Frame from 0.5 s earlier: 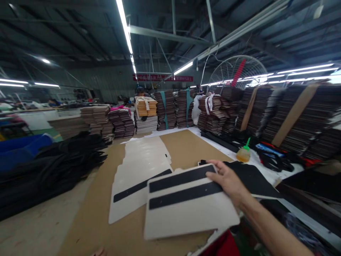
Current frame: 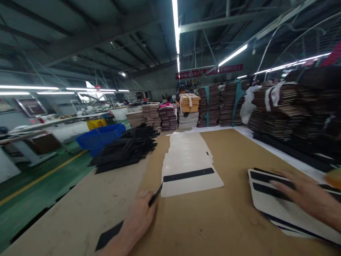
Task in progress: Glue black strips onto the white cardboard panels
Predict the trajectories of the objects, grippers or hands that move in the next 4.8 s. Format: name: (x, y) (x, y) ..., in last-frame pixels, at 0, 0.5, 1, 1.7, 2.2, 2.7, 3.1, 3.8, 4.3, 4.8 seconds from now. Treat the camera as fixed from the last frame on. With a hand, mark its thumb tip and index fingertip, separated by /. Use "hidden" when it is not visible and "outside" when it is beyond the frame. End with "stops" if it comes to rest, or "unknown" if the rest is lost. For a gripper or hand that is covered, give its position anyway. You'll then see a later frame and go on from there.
white cardboard panel with black strips: (296, 206) (272, 194) stops
white cardboard panel with black backing: (191, 181) (189, 203) (195, 246) stops
black strip: (131, 219) (130, 232) outside outside (200, 223) (183, 214) (183, 213) (185, 208) stops
left hand: (156, 198)/(159, 194) (154, 220)/(164, 205) outside outside (159, 240)/(164, 235) (156, 240)/(160, 240) (156, 240)/(160, 239) (156, 237)/(159, 222) (155, 233)/(159, 220) (155, 233)/(159, 220)
right hand: (272, 183)/(268, 175) (222, 209)/(219, 199) outside/(199, 228) (205, 241)/(200, 249) (169, 204)/(176, 207) (159, 215)/(160, 217) (160, 214)/(161, 216) (178, 212)/(174, 204) (218, 205)/(221, 204) (221, 206)/(221, 202)

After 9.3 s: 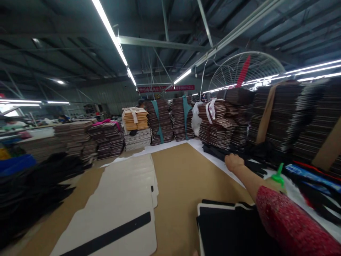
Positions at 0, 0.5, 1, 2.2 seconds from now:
white cardboard panel: (109, 235) (109, 235) (109, 235) (118, 244)
bunch of black strips: (232, 159) (221, 160) (200, 162) hidden

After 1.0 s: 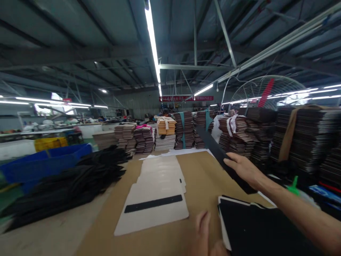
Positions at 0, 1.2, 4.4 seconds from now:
white cardboard panel: (153, 209) (160, 209) outside
right hand: (226, 159)/(221, 158) (179, 216)/(183, 213) (193, 237)/(192, 236)

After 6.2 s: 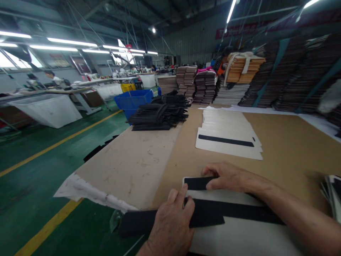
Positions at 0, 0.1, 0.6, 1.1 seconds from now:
bunch of black strips: (172, 218) (171, 218) (176, 214) (178, 213)
left hand: (185, 223)/(191, 202) (184, 222)/(191, 201) (179, 219)/(188, 198) (178, 218)/(187, 197)
right hand: (211, 186)/(208, 181) (233, 190)/(226, 184) (263, 193)/(264, 193) (262, 187)/(263, 186)

